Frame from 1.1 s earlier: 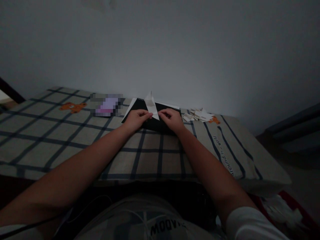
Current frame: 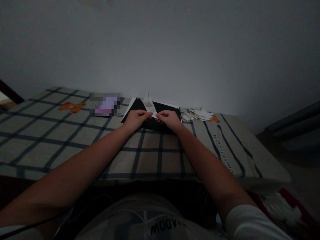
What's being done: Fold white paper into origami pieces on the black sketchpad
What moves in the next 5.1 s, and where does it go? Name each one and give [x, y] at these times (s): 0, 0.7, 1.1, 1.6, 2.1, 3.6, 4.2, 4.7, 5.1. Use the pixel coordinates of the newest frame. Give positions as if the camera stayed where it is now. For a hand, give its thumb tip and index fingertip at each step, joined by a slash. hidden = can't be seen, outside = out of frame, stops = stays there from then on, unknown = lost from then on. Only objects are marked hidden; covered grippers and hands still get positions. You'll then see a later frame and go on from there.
white folded origami paper: [150, 107] [156, 114] [157, 124] [155, 125] [155, 126] [154, 123] [155, 121] [157, 117] [154, 119]
left hand: [153, 113]/[150, 118] [156, 117]/[155, 109] [157, 118]/[156, 120] [157, 118]/[155, 120] [157, 119]/[154, 121] [155, 116]/[153, 119] [155, 118]/[155, 116] [152, 119]/[154, 114] [146, 116]/[146, 105]
right hand: [156, 116]/[156, 118] [159, 109]/[160, 110] [157, 112]/[158, 113] [157, 113]/[156, 115] [156, 114]/[156, 116] [156, 115]/[156, 116] [157, 115]/[158, 117] [162, 113]/[164, 116] [159, 119]/[161, 122]

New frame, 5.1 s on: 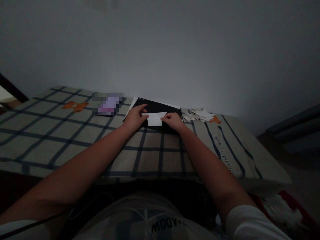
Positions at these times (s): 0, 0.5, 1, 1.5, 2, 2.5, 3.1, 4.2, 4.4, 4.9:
right hand: [161, 119]/[163, 122] [161, 119]/[164, 116] [157, 121]/[153, 118] [159, 122]/[159, 120] [158, 122]/[157, 118] [158, 121]/[161, 119] [158, 121]/[157, 116] stops

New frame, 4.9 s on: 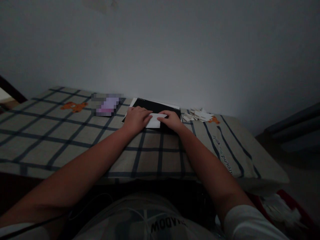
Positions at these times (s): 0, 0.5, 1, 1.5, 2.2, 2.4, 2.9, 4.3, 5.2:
white folded origami paper: [155, 120] [157, 119] [155, 116] [153, 115] [153, 114] [153, 114] [153, 114] [153, 115] [154, 117]
left hand: [151, 116]/[152, 112] [153, 116]/[153, 116] [149, 109]/[151, 109] [149, 115]/[150, 105] [151, 114]/[151, 111] [152, 116]/[152, 110] [151, 116]/[152, 108] [151, 117]/[152, 111] [153, 118]/[154, 114]
right hand: [158, 118]/[157, 116] [160, 113]/[162, 115] [159, 116]/[157, 117] [157, 116]/[155, 110] [158, 118]/[155, 111] [158, 120]/[154, 108] [158, 121]/[153, 108] [161, 115]/[158, 116] [159, 118]/[155, 116]

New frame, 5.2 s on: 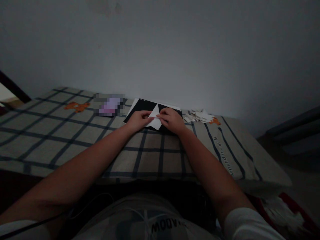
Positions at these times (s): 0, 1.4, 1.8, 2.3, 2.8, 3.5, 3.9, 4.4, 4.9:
white folded origami paper: [155, 118] [158, 122] [159, 123] [158, 122] [158, 123] [155, 125] [155, 125] [155, 121] [155, 120]
left hand: [154, 119]/[155, 114] [157, 121]/[157, 118] [155, 120]/[156, 119] [154, 121]/[156, 118] [156, 120]/[155, 118] [156, 120]/[154, 120] [156, 121]/[154, 121] [153, 117]/[151, 117] [153, 117]/[151, 116]

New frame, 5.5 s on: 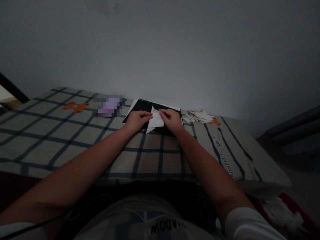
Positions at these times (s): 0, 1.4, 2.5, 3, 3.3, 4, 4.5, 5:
left hand: [153, 117]/[152, 116] [155, 125]/[157, 121] [160, 133]/[159, 122] [161, 136]/[161, 123] [160, 137]/[161, 124] [161, 137]/[161, 124] [160, 136]/[159, 122] [160, 135]/[158, 121]
right hand: [160, 114]/[158, 111] [164, 116]/[160, 110] [166, 116]/[165, 117] [166, 119]/[164, 117] [166, 118]/[165, 119] [164, 121]/[164, 124] [165, 123]/[164, 124] [165, 124]/[163, 125]

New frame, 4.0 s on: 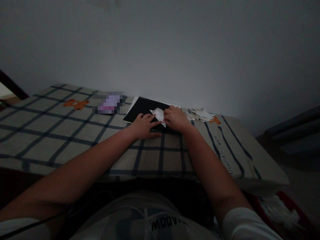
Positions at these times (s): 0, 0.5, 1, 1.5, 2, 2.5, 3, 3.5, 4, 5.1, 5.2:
right hand: [165, 119]/[165, 122] [166, 121]/[164, 122] [165, 122]/[163, 123] [165, 124]/[165, 124] [165, 124]/[164, 124] [162, 125]/[163, 125] [158, 124]/[161, 123] [156, 123]/[161, 122] [160, 124]/[164, 123] [162, 124]/[163, 125] [161, 121]/[162, 123]

